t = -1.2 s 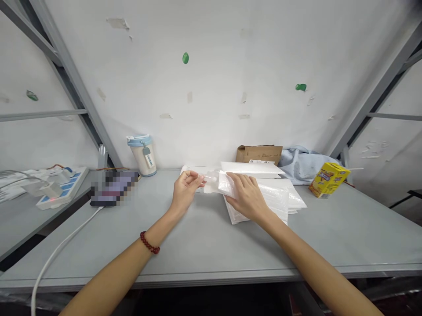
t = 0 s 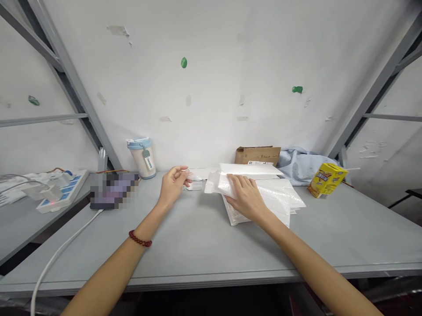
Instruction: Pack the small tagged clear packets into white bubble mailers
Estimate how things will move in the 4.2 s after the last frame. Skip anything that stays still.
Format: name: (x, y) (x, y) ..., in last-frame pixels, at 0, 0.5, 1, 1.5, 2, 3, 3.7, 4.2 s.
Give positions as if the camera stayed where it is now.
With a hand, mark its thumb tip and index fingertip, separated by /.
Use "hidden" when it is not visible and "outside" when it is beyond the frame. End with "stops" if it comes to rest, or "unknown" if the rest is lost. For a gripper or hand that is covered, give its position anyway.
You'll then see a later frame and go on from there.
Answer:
white bubble mailer: (251, 195) (249, 195) (249, 196) (254, 189) (250, 188) (233, 187) (238, 186) (243, 185)
small tagged clear packet: (194, 176) (208, 183) hidden hidden hidden hidden hidden hidden
left hand: (191, 171)/(189, 169) (206, 182)/(202, 183) (212, 189)/(212, 203) (190, 175)/(195, 178) (205, 181)/(211, 185) (211, 190)/(213, 185) (206, 182)/(206, 194) (208, 187)/(211, 187)
right hand: (229, 193)/(227, 177) (227, 195)/(224, 179) (227, 196)/(221, 181) (234, 188)/(231, 172) (231, 191)/(231, 173) (228, 196)/(212, 188) (233, 192)/(218, 189) (230, 193)/(218, 189)

